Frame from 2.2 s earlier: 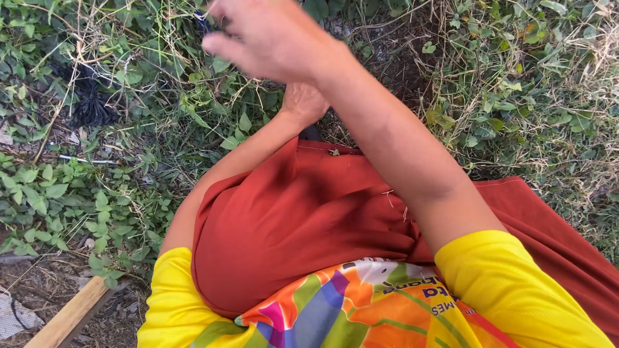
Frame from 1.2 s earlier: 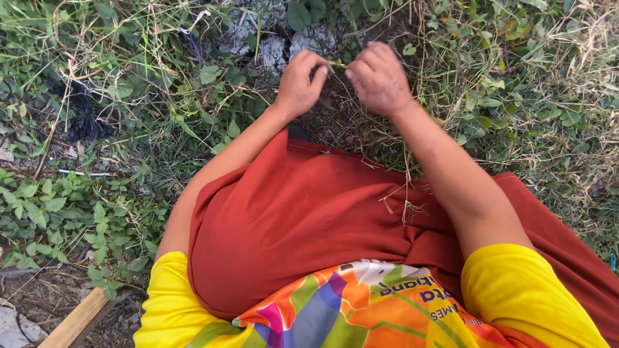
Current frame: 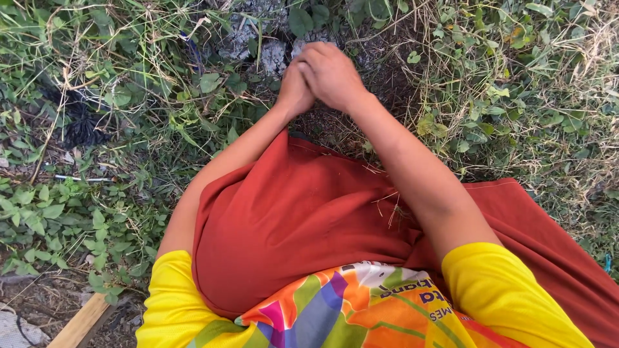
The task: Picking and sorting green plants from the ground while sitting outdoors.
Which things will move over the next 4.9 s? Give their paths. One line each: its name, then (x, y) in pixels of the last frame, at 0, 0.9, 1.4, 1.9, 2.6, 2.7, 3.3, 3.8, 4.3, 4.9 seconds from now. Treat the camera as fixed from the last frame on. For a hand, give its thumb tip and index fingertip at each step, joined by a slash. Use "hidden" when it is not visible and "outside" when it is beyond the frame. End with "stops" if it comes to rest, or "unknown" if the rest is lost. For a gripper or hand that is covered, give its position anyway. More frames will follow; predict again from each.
left hand: (322, 82)/(318, 74) (322, 76)/(315, 56) (315, 63)/(309, 57) (316, 56)/(310, 39) (314, 45)/(311, 41) (314, 49)/(311, 48) (311, 89)/(305, 80) (307, 89)/(305, 86) (306, 85)/(302, 84) (313, 111)/(308, 105)
right hand: (302, 66)/(300, 58) (338, 68)/(338, 62) (343, 68)/(343, 68) (363, 84)/(363, 78) (329, 46)/(329, 41) (328, 47)/(328, 41) (317, 80)/(315, 72) (349, 78)/(348, 76) (315, 86)/(310, 77) (323, 104)/(328, 104)

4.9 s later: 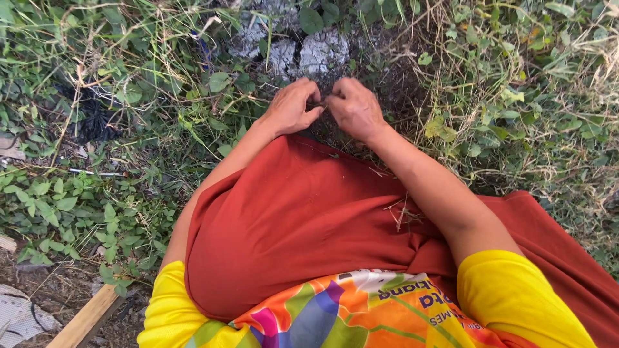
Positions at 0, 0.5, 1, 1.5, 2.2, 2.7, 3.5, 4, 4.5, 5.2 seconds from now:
left hand: (319, 110)/(314, 104) (324, 106)/(316, 111) (250, 33)/(240, 28) (286, 84)/(286, 82) (262, 74)/(254, 54) (275, 69)/(272, 66) (262, 96)/(260, 90) (264, 113)/(267, 110) (285, 108)/(268, 95) (263, 103)/(264, 103)
right hand: (330, 102)/(334, 103) (330, 97)/(337, 98) (325, 41)/(321, 33) (332, 65)/(324, 55) (277, 67)/(272, 35) (247, 156)/(239, 134) (275, 97)/(263, 80) (278, 136)/(281, 134) (290, 95)/(280, 89) (270, 108)/(275, 106)

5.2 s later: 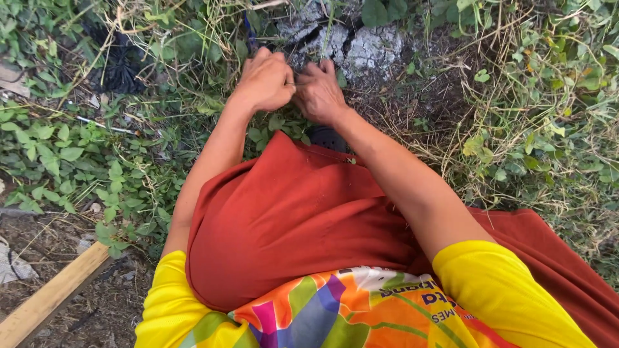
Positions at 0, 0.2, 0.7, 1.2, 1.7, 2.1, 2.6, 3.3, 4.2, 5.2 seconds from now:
left hand: (285, 91)/(286, 91) (276, 86)/(281, 74) (304, 148)/(294, 133) (295, 127)/(297, 121) (290, 95)/(288, 89) (296, 85)/(295, 81) (264, 76)/(264, 72) (294, 74)/(278, 65) (329, 102)/(331, 92) (356, 56)/(348, 62)
right hand: (291, 97)/(297, 96) (302, 89)/(303, 91) (341, 122)/(345, 121) (344, 147)/(347, 145) (337, 119)/(349, 111) (316, 97)/(309, 67) (310, 96)/(319, 98) (304, 56)/(307, 58) (396, 69)/(401, 69) (368, 62)/(371, 72)

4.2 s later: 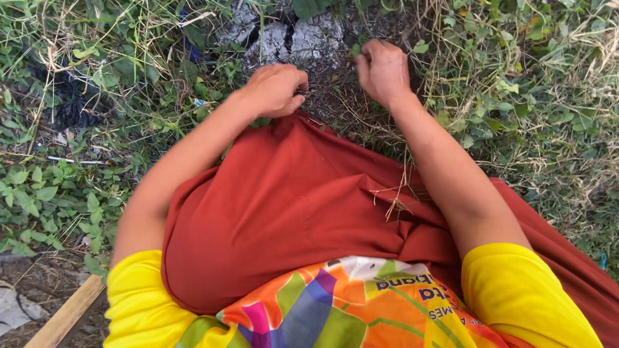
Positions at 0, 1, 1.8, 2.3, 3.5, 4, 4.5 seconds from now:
left hand: (298, 99)/(299, 89) (325, 47)/(318, 55) (336, 53)/(336, 45) (334, 36)/(329, 44) (311, 16)/(312, 33) unknown
right hand: (360, 54)/(366, 54) (334, 52)/(340, 62) (365, 57)/(363, 29) (360, 65)/(363, 65) outside/(377, 22) (378, 6)/(374, 22) (368, 73)/(372, 66)

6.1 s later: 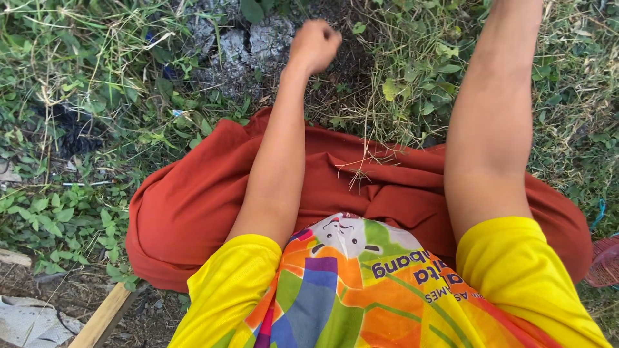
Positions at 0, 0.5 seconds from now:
left hand: (337, 29)/(331, 34) (302, 76)/(303, 70)

